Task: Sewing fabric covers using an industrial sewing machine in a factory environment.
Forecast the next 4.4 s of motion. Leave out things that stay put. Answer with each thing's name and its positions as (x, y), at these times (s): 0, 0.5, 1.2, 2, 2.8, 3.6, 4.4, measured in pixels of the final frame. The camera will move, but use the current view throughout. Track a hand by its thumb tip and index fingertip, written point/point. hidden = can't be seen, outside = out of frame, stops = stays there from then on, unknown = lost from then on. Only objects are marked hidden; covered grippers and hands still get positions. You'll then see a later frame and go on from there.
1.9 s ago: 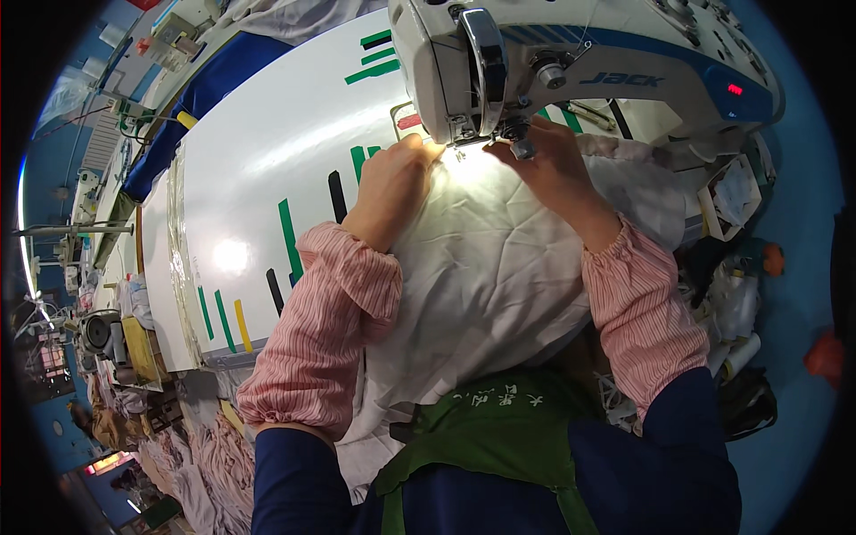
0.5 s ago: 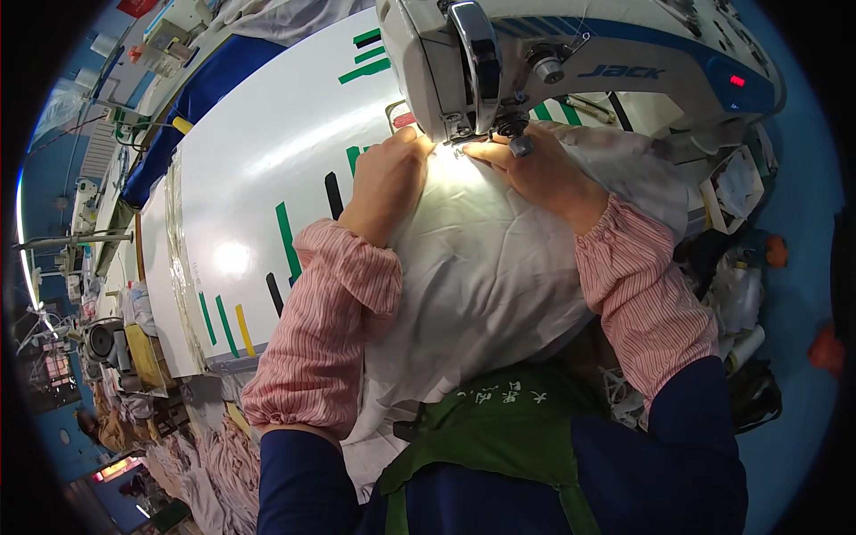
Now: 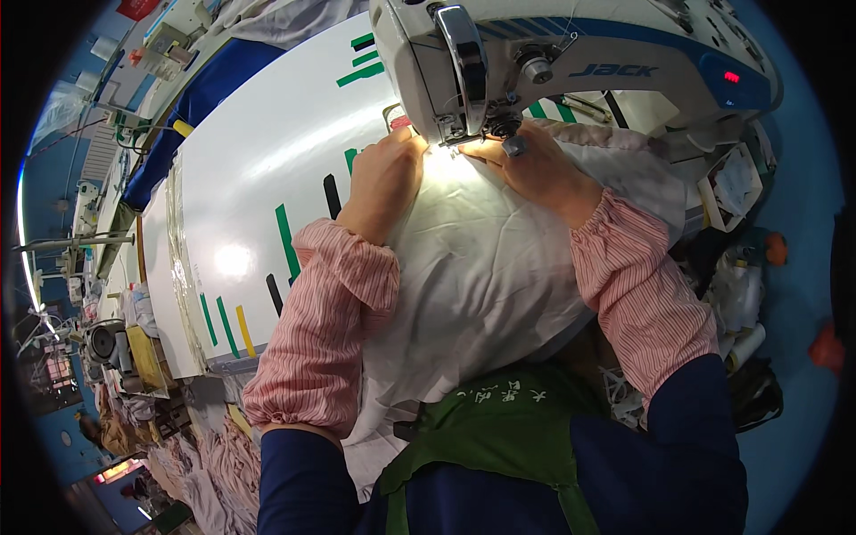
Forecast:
white fabric cover: (484, 267) (482, 269) (482, 269) (493, 273) (344, 216) (316, 217) (316, 212)
left hand: (417, 154)/(414, 158) (417, 149)/(410, 155) (421, 147)/(412, 145) (422, 400)/(409, 375) (213, 99)/(209, 90) (453, 225)/(469, 193) (444, 213)/(465, 188)
right hand: (482, 158)/(479, 151) (470, 162)/(479, 156) (474, 157)/(464, 150) (517, 156)/(495, 143) (457, 316)/(448, 282) (467, 309)/(458, 282) (489, 297)/(487, 268)

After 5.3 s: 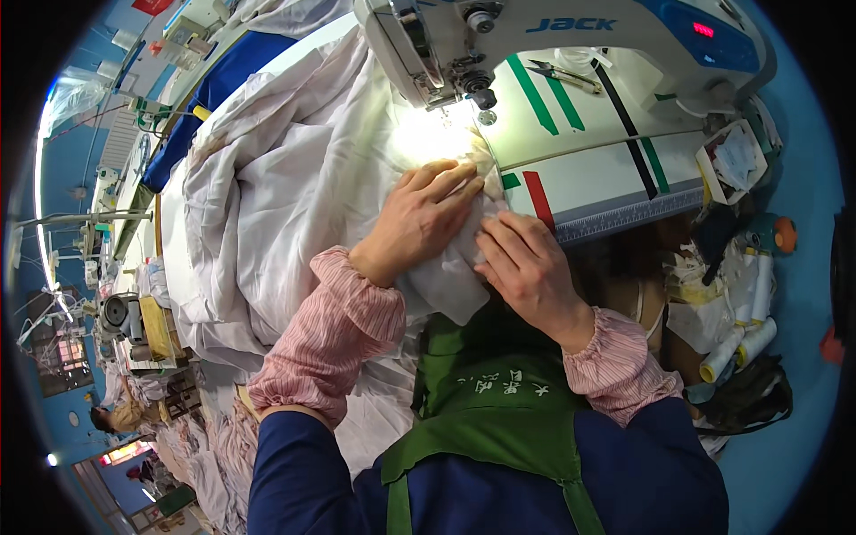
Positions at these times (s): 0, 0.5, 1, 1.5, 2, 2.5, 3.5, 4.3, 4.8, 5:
white fabric cover: (314, 194) (315, 179) (324, 188) (347, 186) (347, 180) (339, 183) (316, 168) (305, 183) (307, 198) (317, 198)
left hand: (464, 211)/(480, 181) (443, 165)/(456, 147) (449, 226)/(461, 204) (446, 230)/(450, 213) (443, 229)/(446, 218) (439, 236)/(449, 223) (423, 155)/(430, 144) (420, 155)/(409, 134) (463, 186)/(449, 154) (468, 181)/(454, 145)
right hand: (486, 267)/(485, 236) (469, 231)/(467, 195) (489, 272)/(486, 246) (508, 235)/(504, 216) (506, 243)/(508, 225) (503, 247)/(503, 222) (469, 169)/(462, 149) (477, 167)/(472, 140) (494, 285)/(488, 277) (496, 289)/(489, 282)

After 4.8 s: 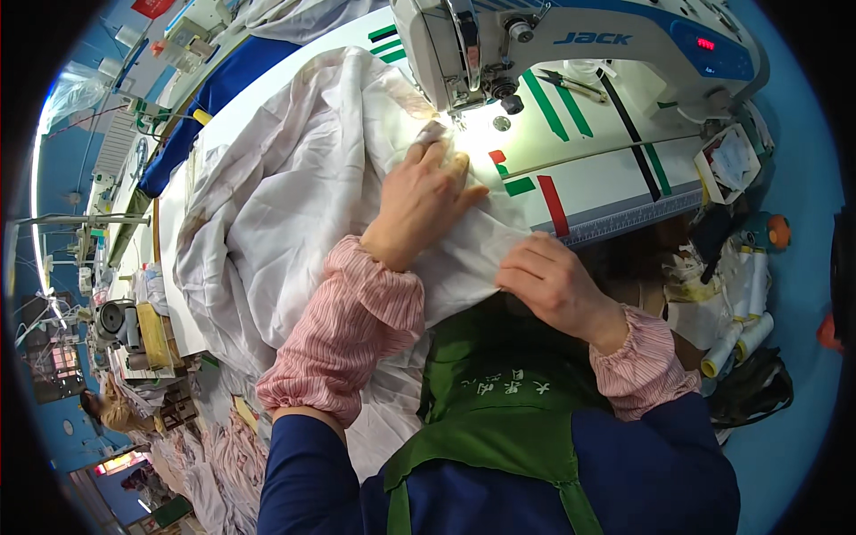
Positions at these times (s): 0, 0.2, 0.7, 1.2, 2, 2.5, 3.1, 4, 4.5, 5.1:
white fabric cover: (321, 201) (331, 201) (338, 200) (339, 193) (332, 209) (336, 210) (339, 209) (357, 220) (370, 224) (350, 240)
white fabric tape strip: hidden hidden hidden hidden (579, 94) (622, 121) stops
left hand: (476, 191)/(462, 159) (481, 186)/(467, 150) (476, 184)/(464, 146) (475, 185)/(473, 159) (417, 153)/(416, 154) (408, 151)/(413, 148) (411, 152)/(416, 147) (415, 150)/(417, 151) (417, 152)/(419, 153) (409, 141)/(407, 117)
right hand: (510, 287)/(505, 278) (511, 291)/(506, 283) (530, 210)/(532, 198) (547, 129)/(548, 124) (564, 92)/(573, 93) (507, 150)/(520, 123) (510, 145)/(530, 115) (490, 109)/(501, 108) (477, 172)/(477, 157) (399, 211)/(391, 166)

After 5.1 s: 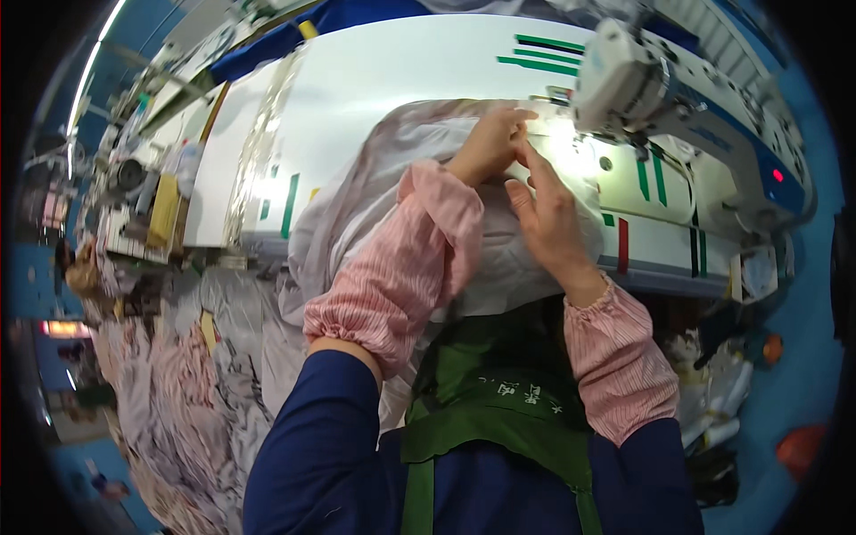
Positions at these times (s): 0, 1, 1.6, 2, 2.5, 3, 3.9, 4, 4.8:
white fabric cover: (428, 201) (379, 284) (426, 254) (325, 132) (422, 146) (440, 188) (486, 337) (493, 371) (498, 431)
left hand: (523, 140)/(530, 120) (287, 326)/(263, 303) (298, 294)/(282, 232) (242, 28)/outside (445, 205)/(459, 146) (452, 152)/(461, 117) (482, 424)/(514, 424) (459, 465)/(471, 464) (446, 501)/(465, 509)
right hand: (505, 193)/(514, 153) (301, 353)/(265, 297) (440, 151)/(423, 152) outside (513, 313)/(525, 286) (456, 392)/(434, 345) (492, 501)/(494, 488) (486, 509)/(485, 496) (542, 369)/(550, 355)

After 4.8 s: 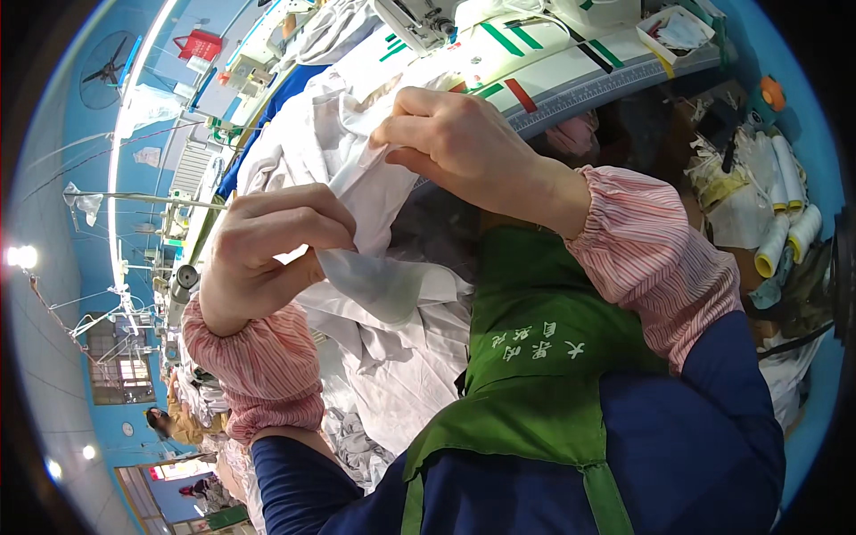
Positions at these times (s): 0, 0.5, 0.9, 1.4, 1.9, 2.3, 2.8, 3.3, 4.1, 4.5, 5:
white fabric cover: (341, 181) (372, 168) (388, 177) (393, 169) (394, 163) (389, 151) (389, 135) (382, 126) (383, 174) (376, 209) (394, 231)
left hand: (338, 261)/(338, 248) (414, 269)/(441, 244) (365, 191)/(364, 189) (342, 196)/(340, 198) (362, 201)/(361, 198) (360, 178)/(359, 173) (352, 143)/(350, 139) (343, 116)/(341, 116) (344, 103)/(341, 95) (483, 228)/(467, 216) (480, 264)/(476, 261)
right hand: (395, 156)/(386, 142) (537, 203)/(521, 195) (564, 241)/(555, 233) (564, 244)/(554, 233) (564, 247)/(556, 235) (549, 212)/(539, 201) (523, 157)/(509, 146) (486, 104)/(478, 98) (523, 138)/(508, 127) (518, 236)/(511, 227) (500, 255)/(499, 248)

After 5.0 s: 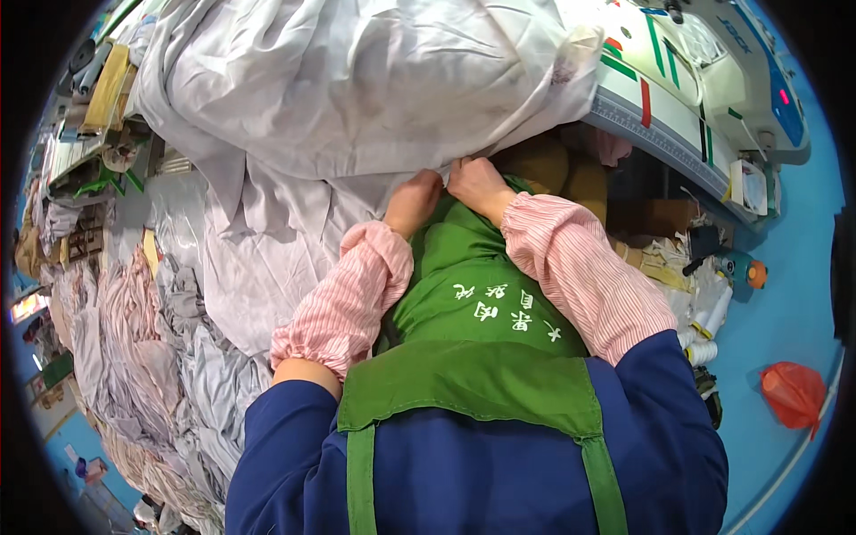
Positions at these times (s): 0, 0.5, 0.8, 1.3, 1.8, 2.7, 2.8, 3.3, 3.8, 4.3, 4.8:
white fabric cover: (361, 87) (366, 103) (357, 108) (373, 171) (500, 196) (473, 6) (471, 3) (490, 8) (491, 8) outside (480, 9)
left hand: (434, 181)/(431, 174) (394, 203)/(397, 192) (364, 244)/(366, 236) (367, 341)/(368, 340) (529, 430)/(528, 425) (578, 64)/(593, 45) (574, 50)/(587, 32) outside outside outside outside
right hand: (461, 186)/(464, 177) (483, 235)/(484, 235) (454, 250)/(462, 216) (484, 339)/(477, 337) (565, 377)/(566, 384) (547, 273)/(546, 263) (551, 263)/(551, 251) (573, 202)/(576, 184) (598, 134)/(601, 111) (598, 62)/(594, 46) (610, 65)/(600, 44)

